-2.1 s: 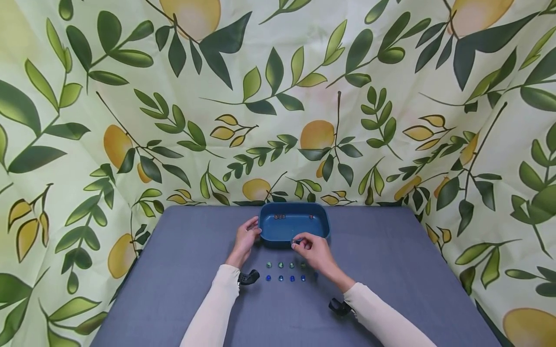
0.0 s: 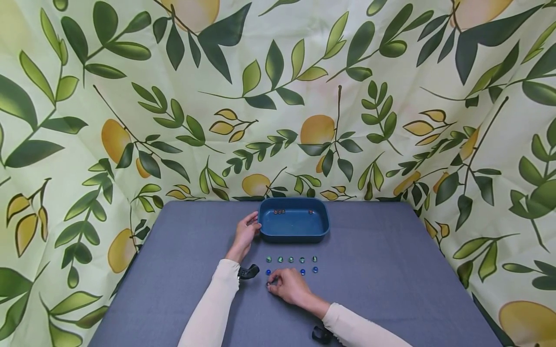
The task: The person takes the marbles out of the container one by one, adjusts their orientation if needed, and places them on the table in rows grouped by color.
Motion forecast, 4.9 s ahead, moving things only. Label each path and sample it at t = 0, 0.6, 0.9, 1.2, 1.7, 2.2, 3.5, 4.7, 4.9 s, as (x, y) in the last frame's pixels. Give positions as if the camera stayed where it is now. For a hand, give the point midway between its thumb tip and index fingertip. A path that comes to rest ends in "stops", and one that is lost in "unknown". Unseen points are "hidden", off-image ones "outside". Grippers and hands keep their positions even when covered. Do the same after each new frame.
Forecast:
right hand: (270, 290) (279, 276) (287, 257) (293, 241) (294, 217) (290, 208) (289, 212) stops

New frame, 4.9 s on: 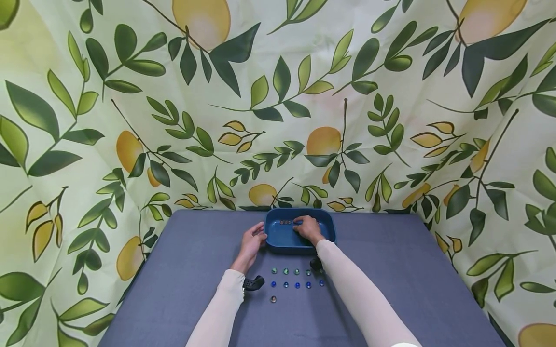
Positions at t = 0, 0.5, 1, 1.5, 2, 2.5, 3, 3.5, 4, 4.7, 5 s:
red glass marble: (289, 223) (289, 223) (288, 224) (291, 222) (292, 220) (294, 217) (297, 221) (299, 231) (298, 248) (291, 274) (288, 283)
right hand: (296, 225) (293, 224) (290, 225) (293, 226) (293, 223) (295, 219) (298, 225) (301, 235) (299, 252) (292, 278) (290, 288)

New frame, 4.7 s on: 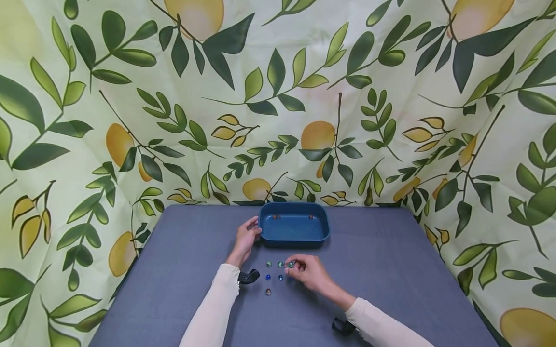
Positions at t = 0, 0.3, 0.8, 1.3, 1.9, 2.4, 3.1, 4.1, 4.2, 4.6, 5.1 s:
red glass marble: (286, 267) (283, 276) (282, 286) (281, 289) stops
right hand: (287, 271) (285, 281) (283, 291) (282, 296) (284, 292) (296, 258) (294, 216) (282, 215) stops

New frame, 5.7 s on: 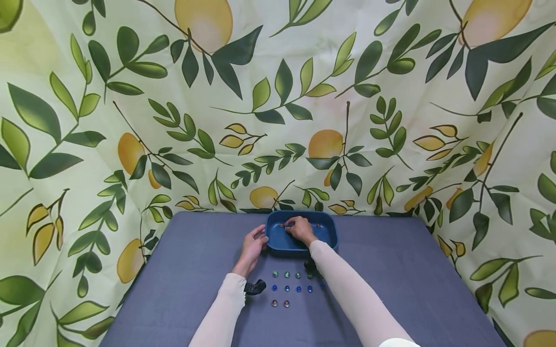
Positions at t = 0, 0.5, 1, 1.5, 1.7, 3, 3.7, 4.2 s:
red glass marble: (286, 226) (288, 223) (291, 222) (298, 226) (302, 230) (302, 291) (301, 302) (300, 303)
right hand: (288, 229) (289, 225) (292, 224) (299, 229) (302, 234) (303, 299) (303, 308) (304, 306)

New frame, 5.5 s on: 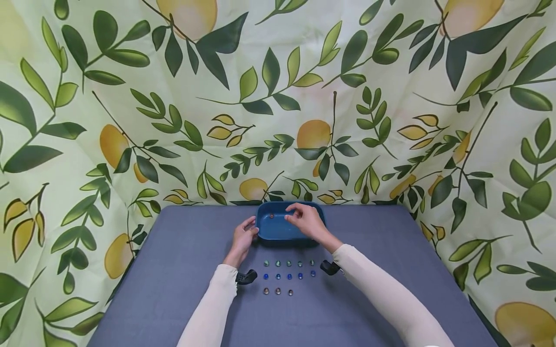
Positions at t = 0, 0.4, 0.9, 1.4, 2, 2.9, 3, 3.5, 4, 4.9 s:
red glass marble: (271, 216) (271, 216) (271, 216) (271, 216) (272, 218) (276, 213) (277, 210) (284, 210) (290, 219) (305, 251)
right hand: (289, 215) (281, 212) (277, 214) (274, 216) (272, 219) (277, 214) (278, 213) (285, 212) (292, 222) (307, 256)

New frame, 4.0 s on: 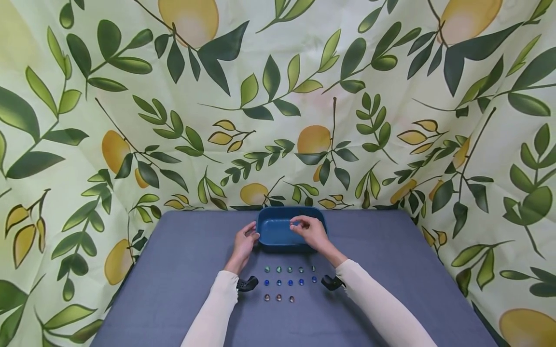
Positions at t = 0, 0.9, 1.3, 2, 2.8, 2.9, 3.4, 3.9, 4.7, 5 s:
red glass marble: (291, 224) (306, 256) (307, 272) (304, 290) (302, 294) stops
right hand: (293, 226) (308, 261) (309, 277) (306, 296) (304, 297) (304, 296) (307, 278) (310, 237) (307, 212) (305, 211)

